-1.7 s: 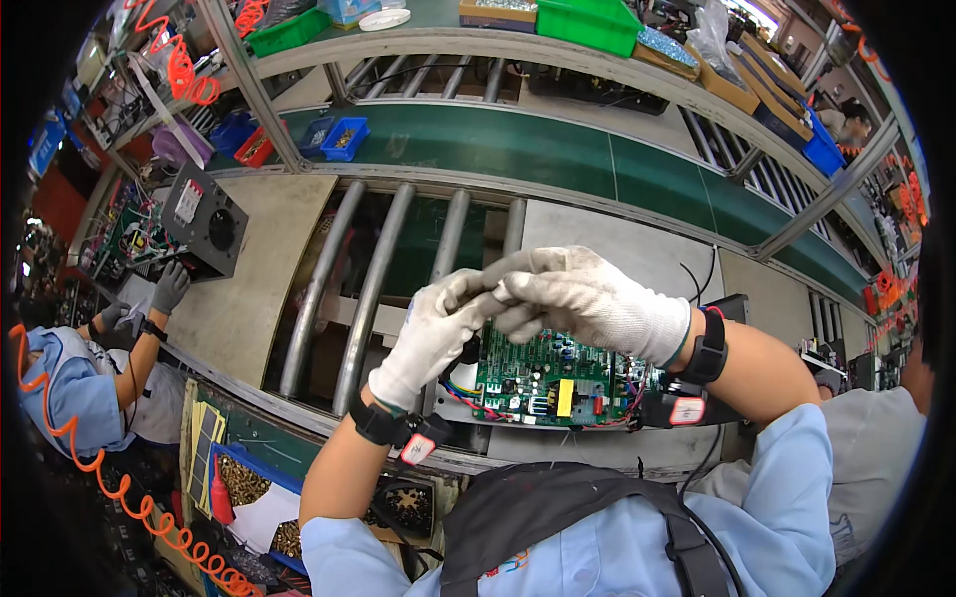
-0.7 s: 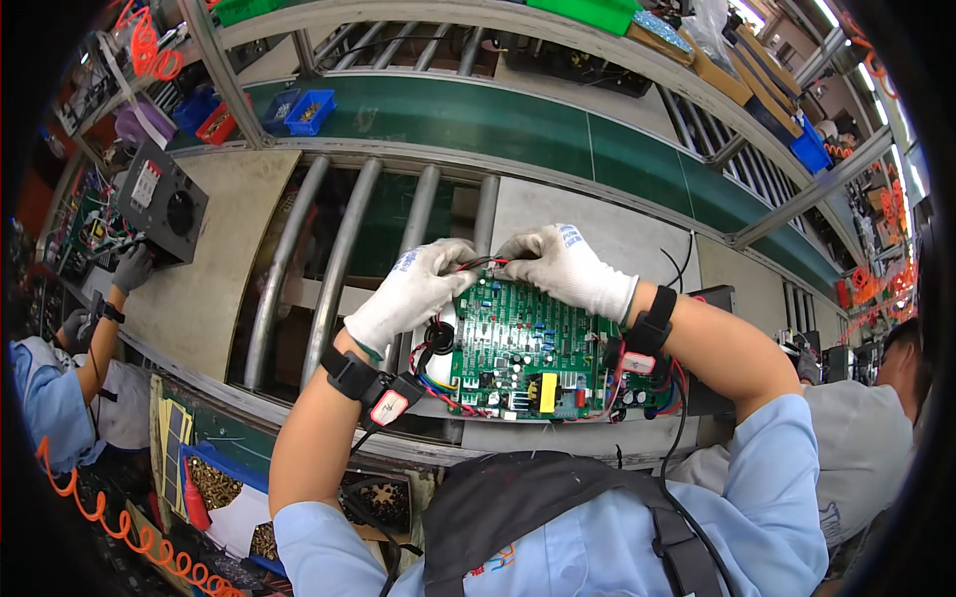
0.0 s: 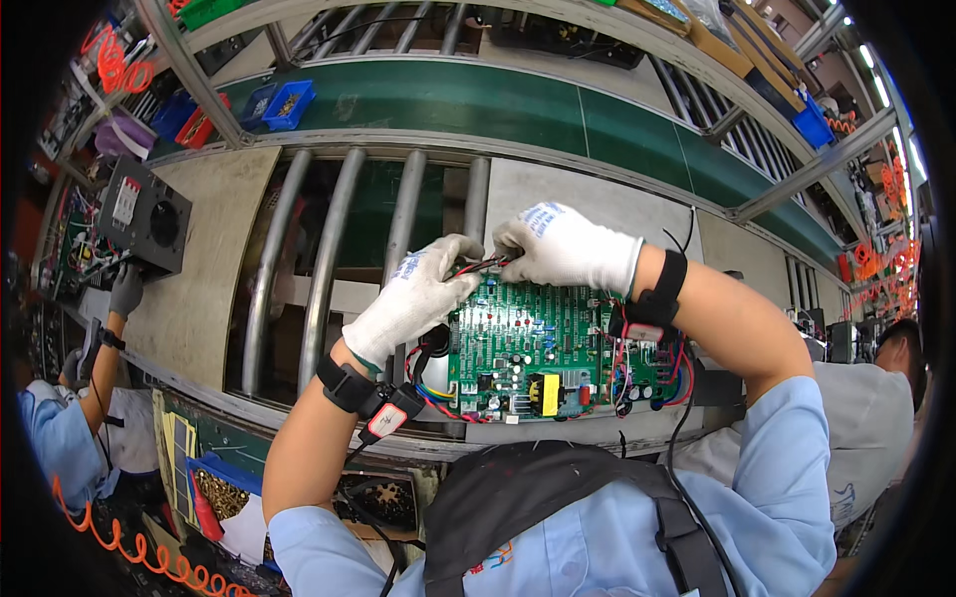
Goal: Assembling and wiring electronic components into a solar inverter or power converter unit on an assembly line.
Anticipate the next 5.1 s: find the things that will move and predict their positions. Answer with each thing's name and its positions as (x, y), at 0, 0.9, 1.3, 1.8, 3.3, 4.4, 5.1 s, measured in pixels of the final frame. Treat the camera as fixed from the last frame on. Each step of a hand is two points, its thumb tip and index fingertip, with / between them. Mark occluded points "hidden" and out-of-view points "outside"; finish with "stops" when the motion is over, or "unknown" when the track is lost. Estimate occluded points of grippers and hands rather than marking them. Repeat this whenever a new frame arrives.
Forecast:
inverter chassis with green circuit board: (556, 343) (556, 343) (556, 343) (572, 323) (639, 349) (646, 355) (646, 355)
red, pink and black wire loop: (482, 266) (475, 269) (580, 254) (580, 254) (580, 254) (580, 254) hidden
black lead with white plug: (674, 240) (674, 240) (674, 240) (674, 240) (705, 288) (678, 311) hidden
left hand: (472, 279)/(479, 256) (477, 290)/(485, 248) (355, 320)/(346, 290) (388, 382)/(372, 351) (718, 363)/(700, 309) (719, 418)/(700, 347) (698, 538)/(698, 529)
right hand: (508, 273)/(510, 257) (496, 292)/(497, 273) (723, 225)/(704, 133) (712, 328)/(713, 298) (707, 280)/(696, 278) (689, 314)/(682, 304) (728, 592)/(740, 562)

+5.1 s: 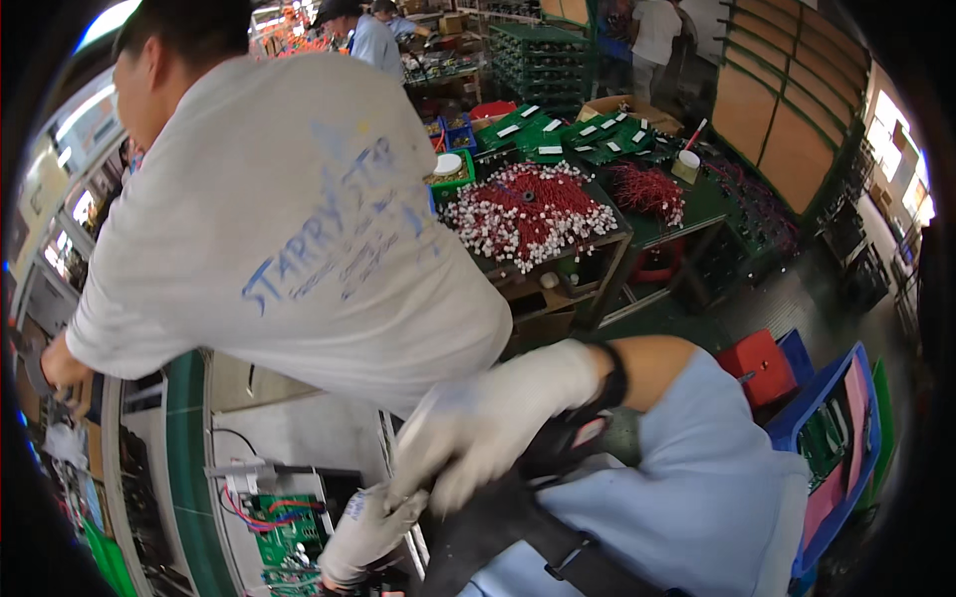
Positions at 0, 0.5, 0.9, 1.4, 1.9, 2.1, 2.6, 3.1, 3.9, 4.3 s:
twisted red cable with wide white plug: hidden hidden hidden hidden (524, 215) (563, 127) (513, 200) (475, 148) (541, 110) hidden
left hand: (419, 500)/(422, 482) (504, 252)/(502, 254) (472, 228)/(467, 232) (480, 217)/(475, 224) (470, 220)/(463, 225) (447, 196)/(444, 199) (508, 181)/(510, 190) (487, 157)/(490, 162) (544, 106)/(547, 114) (497, 158)/(497, 165)
right hand: (451, 499)/(413, 480) (559, 225)/(558, 227) (628, 211)/(624, 213) (507, 208)/(499, 205) (524, 193)/(517, 191) (546, 148)/(536, 158) (528, 204)/(526, 209) (565, 180)/(570, 184) (553, 163)/(541, 162) (622, 148)/(625, 151)

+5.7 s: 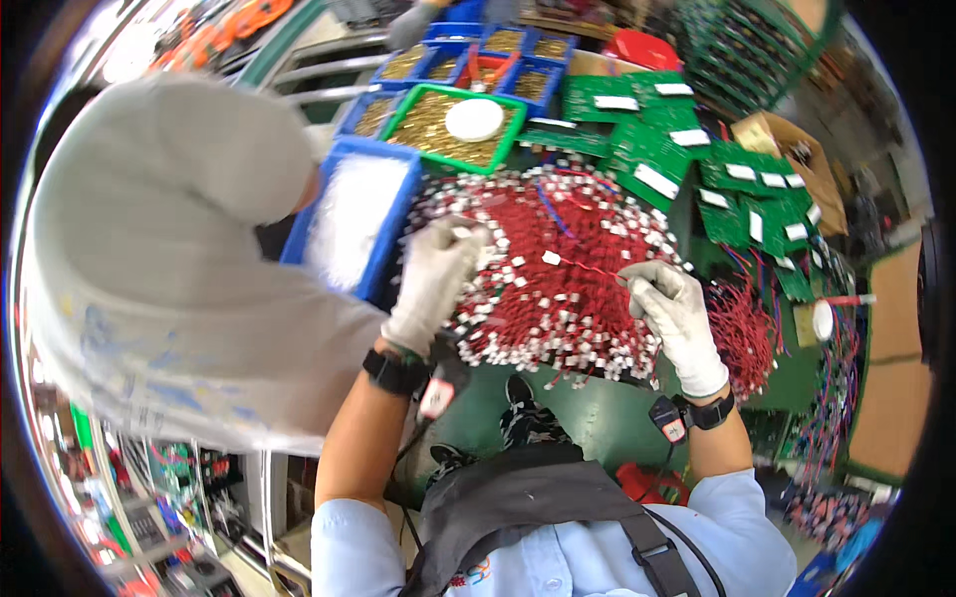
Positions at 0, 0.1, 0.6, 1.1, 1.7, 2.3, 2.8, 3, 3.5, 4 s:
long twisted red cable with white plugs: (605, 273) (547, 289) (249, 531) hidden hidden (212, 523) (226, 514) (226, 514) (223, 516) (217, 515)
twisted red cable with wide white plug: hidden hidden (265, 558) hidden hidden (221, 564) stops
left hand: (482, 238)/(475, 233) (464, 297)/(463, 281) (225, 559)/(228, 557) (237, 580)/(238, 577) (232, 575)/(237, 576) (210, 565)/(217, 561) (226, 560)/(231, 557) (229, 560)/(231, 556) (229, 559)/(234, 554) (222, 557)/(224, 550)
right hand: (633, 285)/(621, 284) (582, 302)/(572, 299) (262, 526)/(252, 510) (185, 553)/(188, 548) (233, 568)/(230, 562) (175, 488)/(174, 483) (191, 486)/(190, 481) (190, 485)/(189, 479) (188, 491)/(187, 484) (184, 494)/(183, 487)

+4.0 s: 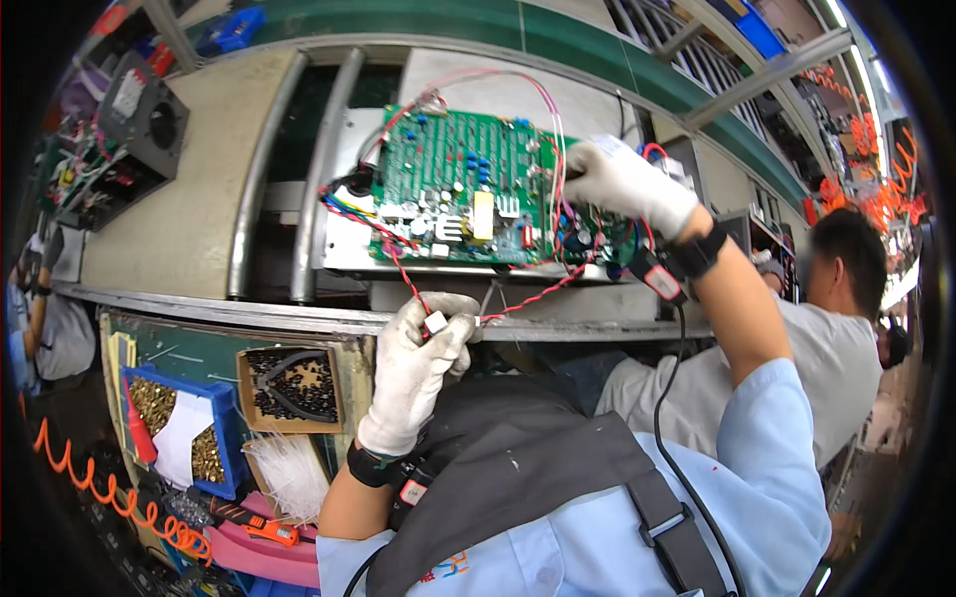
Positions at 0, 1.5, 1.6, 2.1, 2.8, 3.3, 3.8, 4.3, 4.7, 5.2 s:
long twisted red cable with white plugs: (553, 287) (426, 230) (433, 232) (443, 236) (467, 269) stops
twisted red cable with small white plugs: (406, 278) (299, 237) (303, 235) (307, 233) (484, 291) (539, 239) (564, 247) (553, 245) (498, 215) (425, 180)
twisted red cable with wide white plug: (435, 324) (330, 290) (335, 288) (337, 291) (452, 326) (405, 305) (266, 315) (268, 308) (285, 281) (344, 249)
left hand: (461, 319)/(462, 306) (337, 273)/(334, 248) (340, 270)/(340, 246) (339, 272)/(343, 246) (493, 312)/(493, 272) (439, 286)/(438, 268) (283, 286)/(288, 279) (290, 282)/(292, 271) (322, 254)/(318, 217) (368, 239)/(365, 199)
right hand: (563, 191)/(556, 176) (442, 253)/(444, 245) (448, 252)/(451, 245) (455, 269)/(454, 260) (515, 284)/(505, 272) (575, 176)/(575, 181) (558, 182)/(574, 186) (577, 172)/(575, 180) (575, 127)/(562, 120) (386, 219)/(376, 187)

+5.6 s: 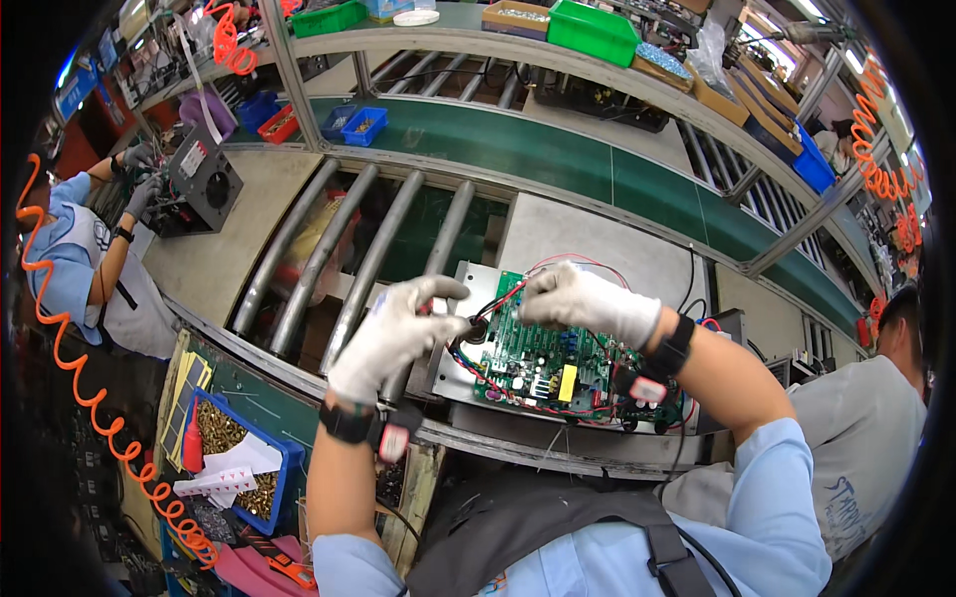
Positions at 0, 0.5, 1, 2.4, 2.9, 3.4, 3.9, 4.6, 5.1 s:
twisted red cable with small white plugs: (485, 310) (494, 293) (507, 292) hidden (576, 335) stops
twisted red cable with wide white plug: (432, 307) hidden hidden hidden (643, 475) (643, 458) (633, 391) (648, 380) (638, 374)
left hand: (467, 343)/(470, 321) (487, 301)/(485, 302) (496, 305)/(492, 303) (624, 370)/(611, 321) (622, 474)/(612, 470) (621, 449)/(620, 462) (628, 483)/(631, 439) (598, 451)/(597, 445) (607, 452)/(607, 447)
right hand: (525, 326)/(527, 332) (510, 298)/(522, 305) (515, 300)/(532, 307) (629, 396)/(631, 368) (642, 481)/(641, 463) (632, 469)/(631, 449) (633, 426)/(630, 416) (646, 406)/(645, 399) (638, 403)/(631, 394)

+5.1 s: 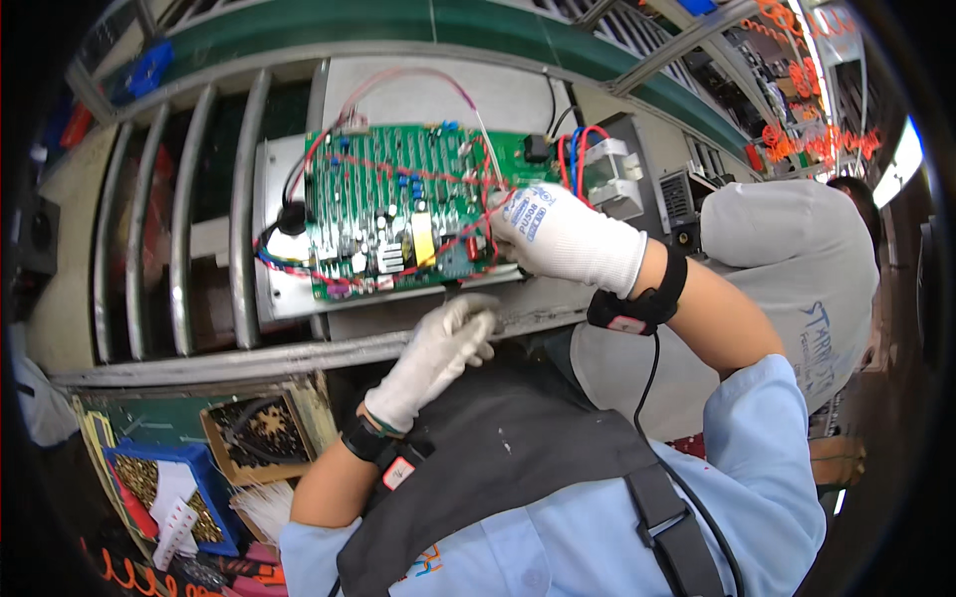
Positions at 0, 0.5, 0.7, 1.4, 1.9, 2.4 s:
twisted red cable with wide white plug: (497, 209) (460, 251) (473, 246) (413, 188) (424, 188) (425, 189)
left hand: (491, 316)/(491, 307) (480, 294)/(476, 294) (480, 281)/(490, 290) (460, 308)/(440, 258) (471, 314)/(448, 251) (472, 318)/(452, 256)
right hand: (508, 245)/(496, 235) (491, 277)/(477, 254) (500, 281)/(488, 259) (500, 241)/(486, 231) (503, 243)/(485, 234) (484, 247)/(472, 234)

